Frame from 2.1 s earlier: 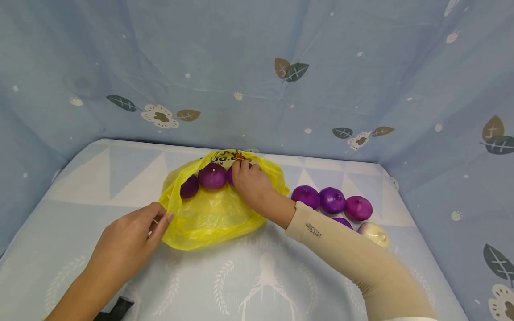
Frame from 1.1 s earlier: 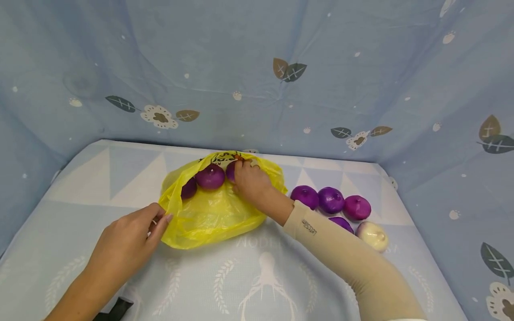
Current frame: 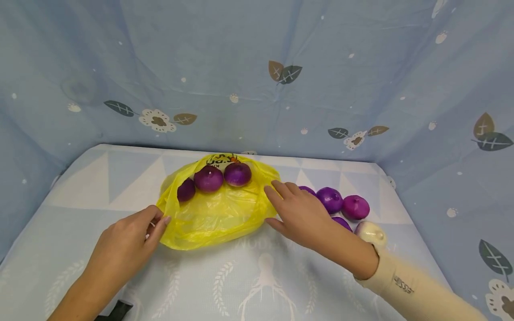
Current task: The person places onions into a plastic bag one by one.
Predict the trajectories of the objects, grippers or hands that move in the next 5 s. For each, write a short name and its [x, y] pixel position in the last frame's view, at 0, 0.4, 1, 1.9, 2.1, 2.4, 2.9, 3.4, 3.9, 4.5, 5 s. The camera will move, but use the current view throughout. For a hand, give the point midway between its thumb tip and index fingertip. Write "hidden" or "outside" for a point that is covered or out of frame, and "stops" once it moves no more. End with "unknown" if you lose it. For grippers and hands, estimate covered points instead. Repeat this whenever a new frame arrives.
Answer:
white onion: [371, 235] [371, 235] [371, 235] [368, 235] [369, 235] [369, 235] [369, 235] [369, 235] [370, 240] [369, 239] [354, 225]
right hand: [264, 207] [296, 218] [354, 228] [365, 234] [365, 235] [365, 235] [365, 235] [365, 235] [366, 239] [364, 236] [346, 224]

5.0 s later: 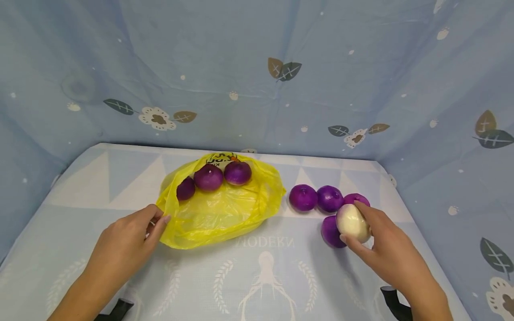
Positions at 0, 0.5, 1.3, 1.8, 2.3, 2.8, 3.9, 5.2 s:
white onion: [353, 223] [336, 210] [281, 199] [229, 205] [194, 207] [187, 211] [183, 216] [181, 214]
right hand: [346, 222] [331, 211] [278, 204] [228, 207] [193, 207] [184, 210] [179, 216] [197, 215]

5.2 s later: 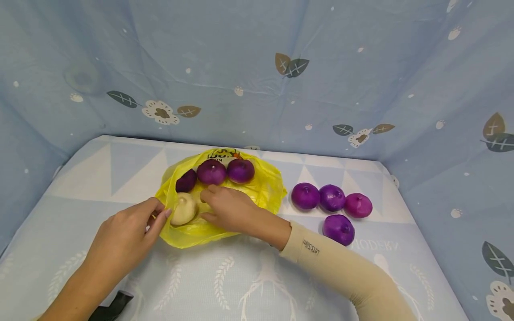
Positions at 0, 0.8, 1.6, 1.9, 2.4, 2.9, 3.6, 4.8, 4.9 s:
right hand: [200, 212] [257, 217] [330, 233] [334, 237] [333, 237] [331, 229] [332, 230] [328, 231] [327, 230]

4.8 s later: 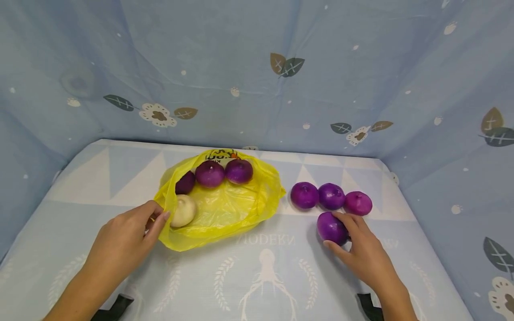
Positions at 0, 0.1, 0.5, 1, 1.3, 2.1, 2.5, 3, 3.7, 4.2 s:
purple onion: [333, 229] [331, 228] [320, 219] [289, 202] [270, 199] [228, 192] [217, 195] [206, 200] stops
right hand: [328, 230] [326, 229] [314, 222] [283, 208] [264, 204] [224, 194] [214, 197] [203, 202] stops

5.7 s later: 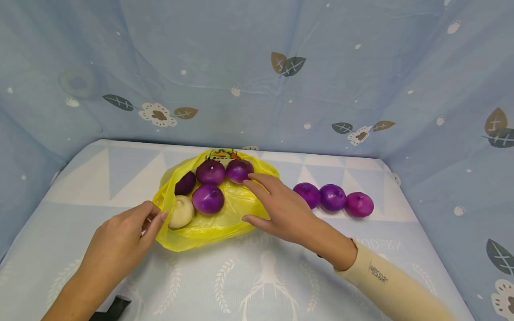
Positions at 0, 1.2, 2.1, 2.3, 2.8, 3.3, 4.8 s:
purple onion: [307, 194] [307, 194] [305, 196] [305, 196] [305, 196] [305, 194] [256, 187]
right hand: [242, 201] [307, 195] [302, 198] [302, 198] [302, 198] [304, 196] [253, 190]

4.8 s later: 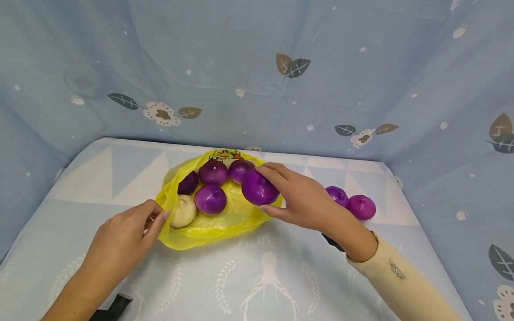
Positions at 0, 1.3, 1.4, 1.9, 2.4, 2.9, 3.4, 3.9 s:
purple onion: [260, 186] [240, 195] stops
right hand: [257, 190] [236, 197] [236, 197] [237, 200] [237, 198] [241, 195] [267, 196] [316, 198]

